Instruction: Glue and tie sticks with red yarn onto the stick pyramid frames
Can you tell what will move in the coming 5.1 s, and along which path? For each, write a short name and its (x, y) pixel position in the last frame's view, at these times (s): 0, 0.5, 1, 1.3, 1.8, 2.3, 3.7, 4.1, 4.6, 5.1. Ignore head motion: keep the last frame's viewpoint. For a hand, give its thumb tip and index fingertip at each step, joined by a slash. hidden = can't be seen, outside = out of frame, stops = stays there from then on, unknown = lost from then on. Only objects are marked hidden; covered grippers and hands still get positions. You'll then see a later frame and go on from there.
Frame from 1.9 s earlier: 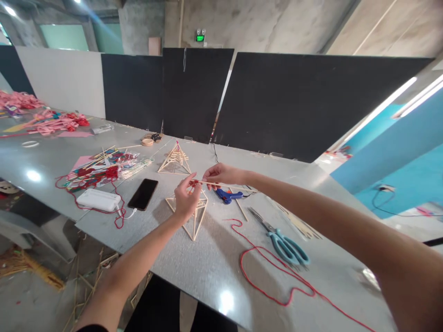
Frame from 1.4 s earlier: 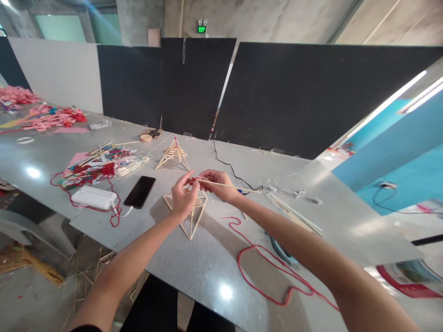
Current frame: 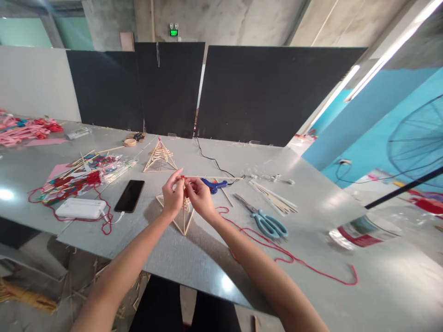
left hand: (181, 180)/(182, 169) (183, 179)/(185, 172) (182, 180)/(186, 173) (183, 178)/(186, 175) (183, 175)/(183, 174) (182, 176)/(184, 174) (183, 179)/(182, 177) (183, 179)/(182, 178) (182, 179)/(183, 177) (182, 182)/(182, 173)
right hand: (185, 181)/(184, 182) (187, 180)/(185, 182) (188, 179)/(185, 182) (186, 179)/(184, 182) (186, 179)/(184, 181) (187, 176)/(187, 174) (184, 180)/(193, 179) (187, 177)/(192, 180) (190, 178)/(186, 180) (191, 180)/(186, 178)

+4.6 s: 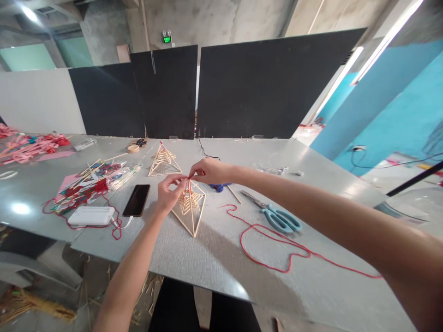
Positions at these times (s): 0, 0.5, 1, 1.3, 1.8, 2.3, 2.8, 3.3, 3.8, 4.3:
wooden stick pyramid frame with red yarn: (190, 206) (191, 206) (190, 205) (190, 205) (194, 200) (197, 207) (200, 205) (197, 208) (192, 212) (196, 206)
long thin wooden stick: hidden hidden hidden hidden (187, 171) (192, 180) stops
left hand: (186, 180)/(186, 178) (186, 183)/(186, 174) (187, 182)/(188, 178) (188, 181)/(188, 178) (172, 176)/(177, 175) (175, 176)/(181, 176) (180, 178)/(184, 178) (194, 183)/(194, 181) (190, 183)/(192, 182) unknown
right hand: (194, 178)/(190, 181) (194, 180)/(190, 179) (192, 179)/(190, 177) (193, 179)/(191, 177) (201, 172)/(198, 171) (211, 180)/(204, 179) (212, 178)/(204, 176) (205, 179)/(199, 178) (200, 180)/(196, 181) (206, 178)/(201, 179)

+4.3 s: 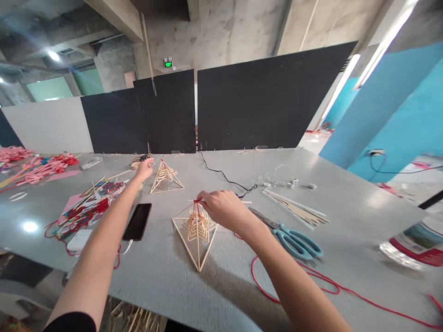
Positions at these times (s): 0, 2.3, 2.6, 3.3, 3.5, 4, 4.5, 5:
wooden stick pyramid frame with red yarn: (165, 178) (161, 181) (161, 183) (161, 187) (161, 188) (162, 181) (160, 172) (165, 172)
right hand: (207, 199)/(202, 200) (196, 200)/(192, 202) stops

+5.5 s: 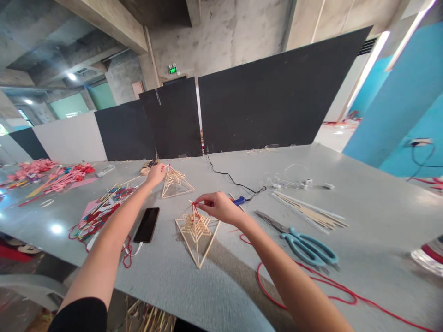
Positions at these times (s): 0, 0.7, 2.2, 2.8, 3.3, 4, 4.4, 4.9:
long thin wooden stick: (191, 202) (191, 202) hidden (217, 225) (218, 228) (202, 215) (197, 210) (207, 203)
left hand: (166, 168)/(167, 170) (166, 172)/(168, 169) (195, 211)/(196, 209) (194, 209)/(196, 209) (193, 209)/(197, 209) (194, 211)/(198, 209) (193, 208)/(197, 209) (193, 207)/(197, 206)
right hand: (200, 206)/(195, 207) (199, 206)/(195, 207) (196, 207)/(196, 207) (198, 206)/(197, 206) (193, 203)/(193, 201) (199, 212)/(200, 212) (198, 210)/(201, 209) (199, 215)/(200, 212)

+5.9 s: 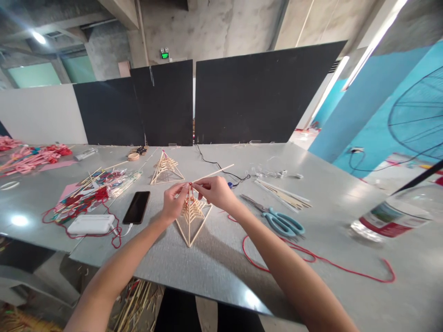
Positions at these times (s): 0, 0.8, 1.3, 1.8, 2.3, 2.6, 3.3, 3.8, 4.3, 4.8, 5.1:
long thin wooden stick: (213, 173) (217, 175) (216, 176) (215, 177) (210, 180) (207, 181) (200, 185) (201, 194) (205, 199) (214, 192) (214, 197)
right hand: (193, 185)/(192, 190) (204, 183)/(197, 180) (191, 190)/(189, 190) (204, 197)/(202, 200) (197, 181)/(192, 185) (191, 177)/(187, 181) (187, 180)/(185, 181) (190, 186)/(192, 188) (195, 187)/(196, 188) (198, 185)/(198, 187) (198, 188)/(199, 191)

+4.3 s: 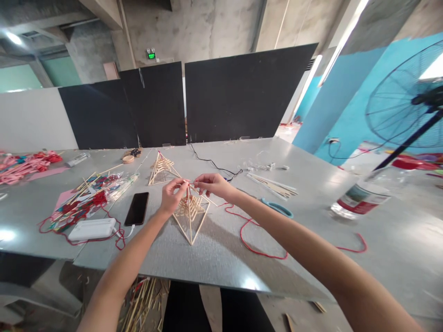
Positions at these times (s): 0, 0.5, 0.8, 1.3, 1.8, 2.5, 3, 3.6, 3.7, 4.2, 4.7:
long thin wooden stick: (204, 196) (212, 188) (212, 193) (213, 186) (212, 185) (212, 187) (212, 190) (212, 187) (213, 187) (207, 195) (206, 191)
right hand: (194, 185)/(194, 186) (197, 183)/(196, 184) (197, 185)/(197, 188) (203, 198)/(201, 195) (193, 190)/(190, 191) (192, 188)/(193, 189) (185, 180)/(184, 181) (183, 182)/(182, 183) (183, 182)/(182, 183) (185, 177)/(185, 179) (188, 178)/(189, 178)

